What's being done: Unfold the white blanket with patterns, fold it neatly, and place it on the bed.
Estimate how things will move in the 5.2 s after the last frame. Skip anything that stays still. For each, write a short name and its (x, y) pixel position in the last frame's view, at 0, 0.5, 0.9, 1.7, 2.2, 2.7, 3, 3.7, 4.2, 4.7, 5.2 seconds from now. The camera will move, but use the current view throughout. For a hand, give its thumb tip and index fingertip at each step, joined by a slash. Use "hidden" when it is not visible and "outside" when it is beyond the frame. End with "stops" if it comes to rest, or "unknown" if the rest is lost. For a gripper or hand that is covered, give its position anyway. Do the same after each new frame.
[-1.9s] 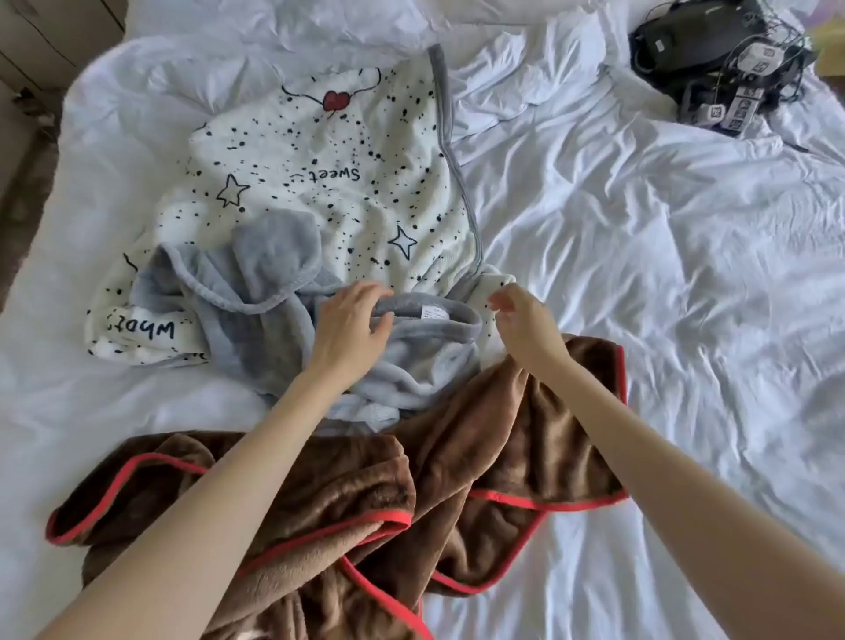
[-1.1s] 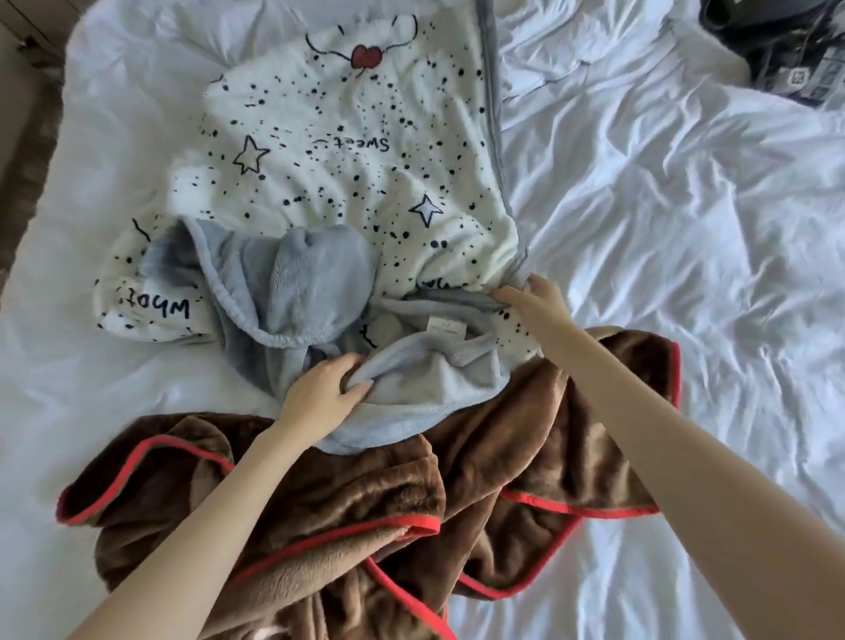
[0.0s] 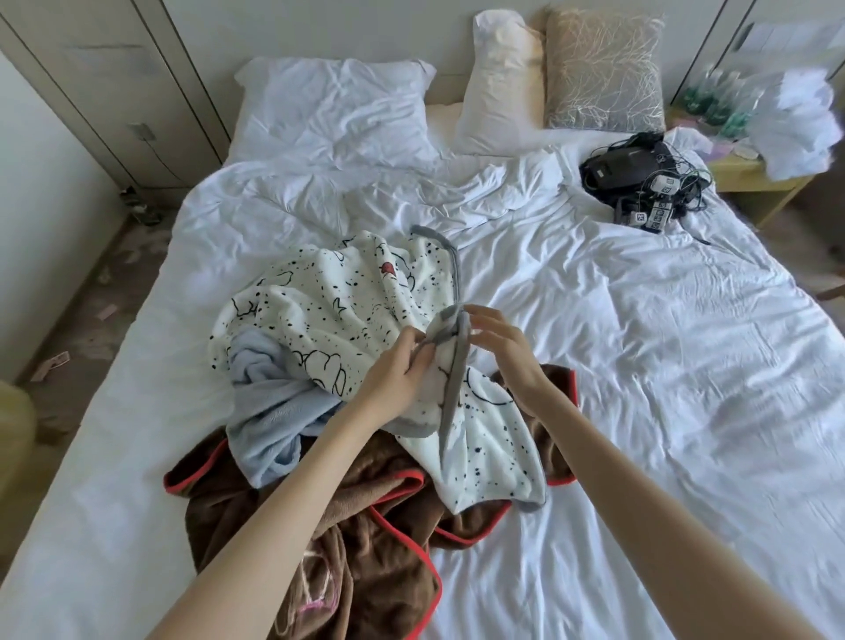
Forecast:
white patterned blanket with grey trim: (383, 343) (372, 344) (392, 379) (386, 395) (419, 416) (388, 426) (380, 404) (364, 454) (352, 403) hidden outside
left hand: (431, 344)/(425, 355) (467, 373)/(435, 344) (356, 314)/(357, 310) (248, 256)/(235, 216) (308, 233)/(302, 210) (194, 168)/(189, 170) (44, 123)/(76, 153) (384, 465)/(356, 422) (362, 477)/(341, 462) unknown
right hand: (468, 337)/(451, 329) (459, 334)/(440, 323) (404, 342)/(428, 323) (448, 278)/(440, 277) (421, 322)/(430, 273) (458, 407)/(475, 403) (528, 383)/(511, 384) (418, 530)/(457, 531) (432, 465)/(450, 463) unknown

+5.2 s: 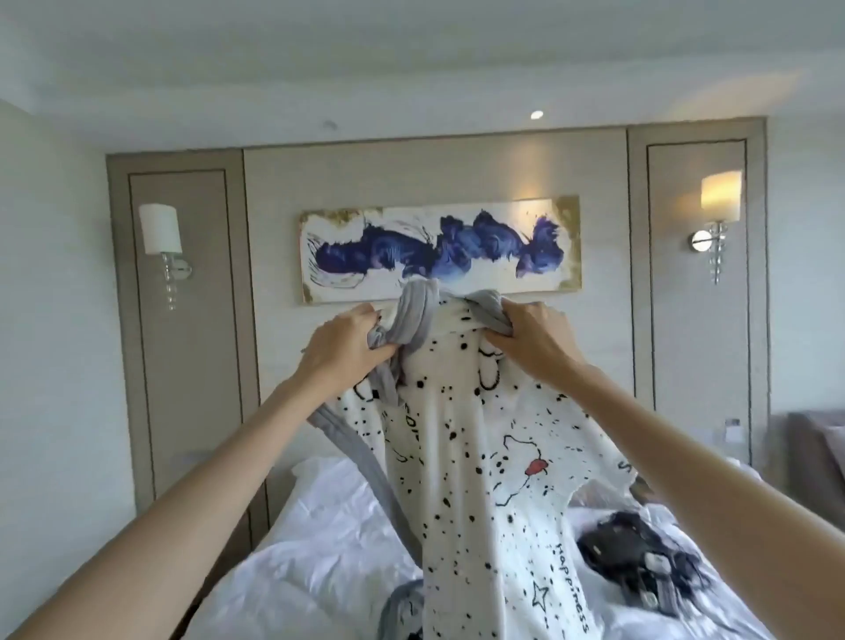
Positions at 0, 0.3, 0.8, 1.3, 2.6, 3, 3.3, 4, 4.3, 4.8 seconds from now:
white patterned blanket with grey trim: (475, 462) outside outside outside outside outside outside outside outside outside
left hand: (398, 347)/(370, 339) outside outside outside outside outside/(456, 634) outside (364, 622)/(367, 632) outside outside
right hand: (489, 329)/(509, 332) outside outside outside outside outside outside outside outside outside

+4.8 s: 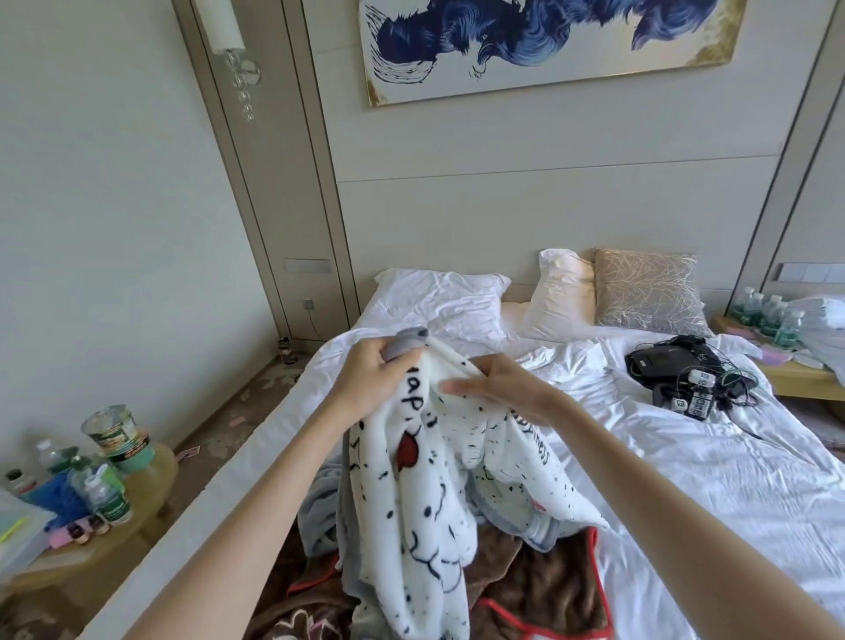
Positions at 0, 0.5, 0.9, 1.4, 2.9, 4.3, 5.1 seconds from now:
white patterned blanket with grey trim: (436, 475) (414, 469) (447, 428) (468, 500) (479, 539) (474, 499) (472, 514)
left hand: (415, 350)/(426, 345) (330, 333)/(333, 326) (346, 291)/(351, 305) (425, 357)/(425, 360) (494, 449)/(485, 422) (478, 382)/(460, 392) (471, 385)/(485, 390)
right hand: (442, 391)/(467, 400) (520, 466)/(534, 472) (531, 296)/(515, 306) (480, 369)/(475, 381) (509, 431)/(497, 430) (521, 393)/(510, 390) (482, 393)/(488, 399)

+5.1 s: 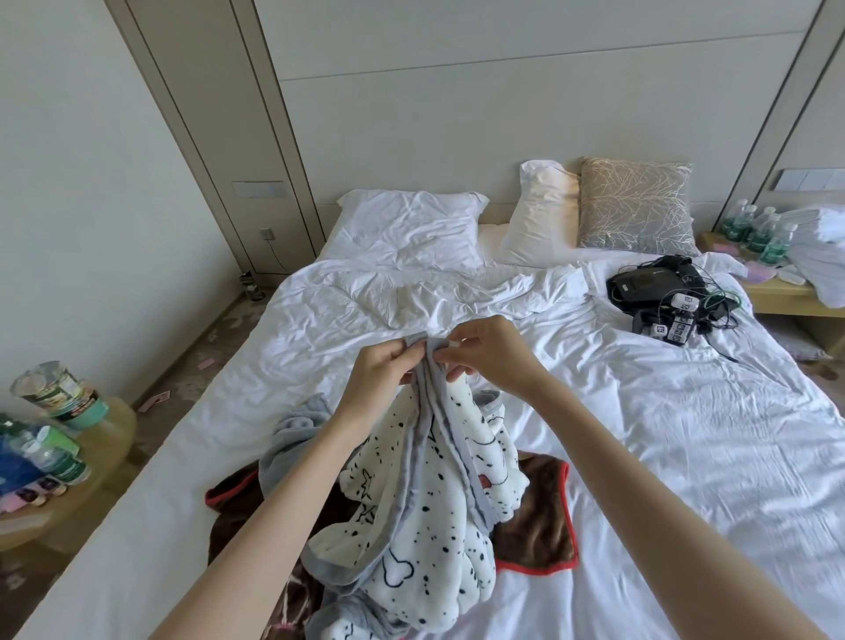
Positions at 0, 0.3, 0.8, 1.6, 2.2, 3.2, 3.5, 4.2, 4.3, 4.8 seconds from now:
white patterned blanket with grey trim: (422, 501) (419, 512) (402, 527) (355, 538) (352, 435) (396, 348) (391, 478) (387, 528) (387, 521) (393, 530)
left hand: (421, 344)/(439, 349) (433, 361)/(442, 351) (366, 358)/(373, 383) (265, 365)/(263, 395) (186, 259)/(182, 277) (187, 96)/(214, 100) (254, 262)/(275, 265) (291, 367)/(282, 387) (300, 361)/(294, 384) (396, 444)/(389, 443)
right hand: (436, 354)/(443, 360) (427, 353)/(438, 362) (406, 426)/(384, 405) (327, 460)/(339, 426) (424, 299)/(431, 285) (403, 224)/(442, 210) (431, 404)/(453, 402) (438, 449)/(441, 466) (426, 454)/(437, 471) (411, 455)/(432, 454)

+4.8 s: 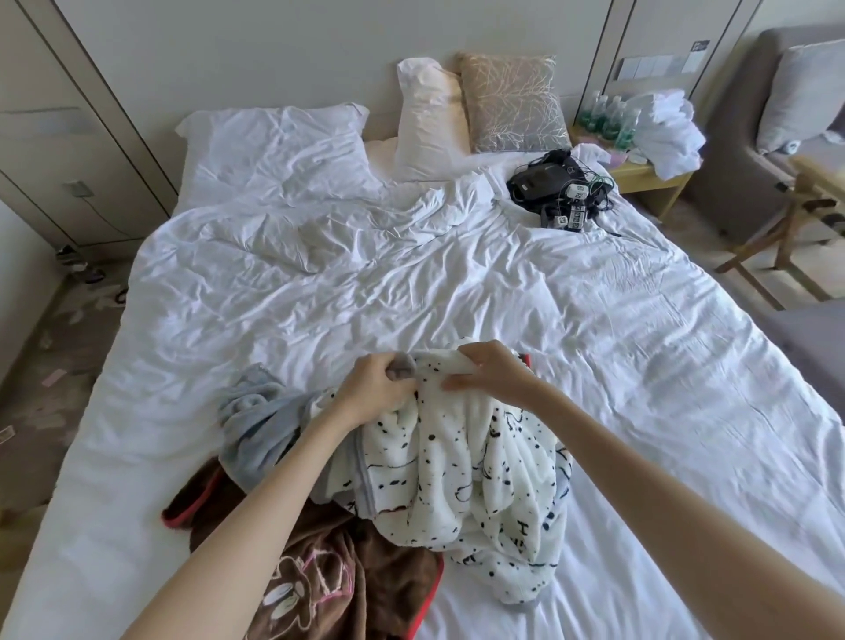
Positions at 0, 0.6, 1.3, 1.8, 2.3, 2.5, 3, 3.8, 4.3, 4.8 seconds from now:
white patterned blanket with grey trim: (449, 462) (434, 421) (447, 431) (454, 427) (470, 432) (469, 430) (479, 444) (489, 422) (457, 404) (444, 416)
left hand: (419, 381)/(417, 381) (307, 290)/(289, 302) (295, 299)/(290, 311) (303, 332)/(300, 340) (347, 349)/(327, 354) (378, 320)/(362, 320) (504, 313)/(483, 324) (420, 284)/(429, 299) (277, 198)/(272, 220) (221, 204)/(209, 235)
right hand: (441, 386)/(456, 379) (519, 453)/(524, 454) (594, 433)/(592, 426) (646, 385)/(650, 380) (647, 335)/(642, 346) (608, 324)/(609, 334) (513, 312)/(517, 306) (483, 315)/(459, 297) (451, 266)/(464, 274) (481, 317)/(462, 309)

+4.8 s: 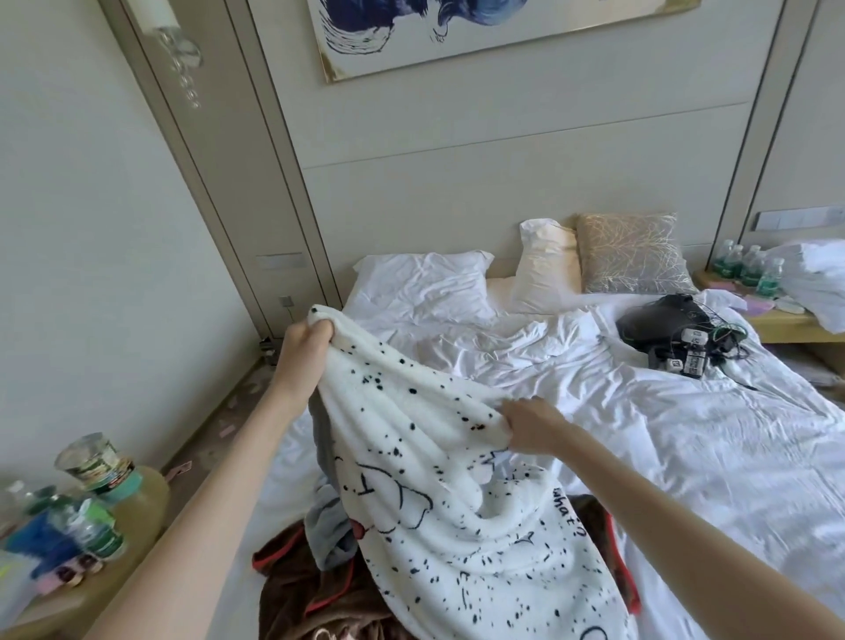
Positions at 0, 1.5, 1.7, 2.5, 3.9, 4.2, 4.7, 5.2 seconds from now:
white patterned blanket with grey trim: (449, 501) (553, 193) (616, 201) hidden (647, 501) (631, 526) (650, 559) outside
left hand: (330, 330)/(320, 345) outside outside unknown
right hand: (511, 432)/(498, 423) outside outside unknown

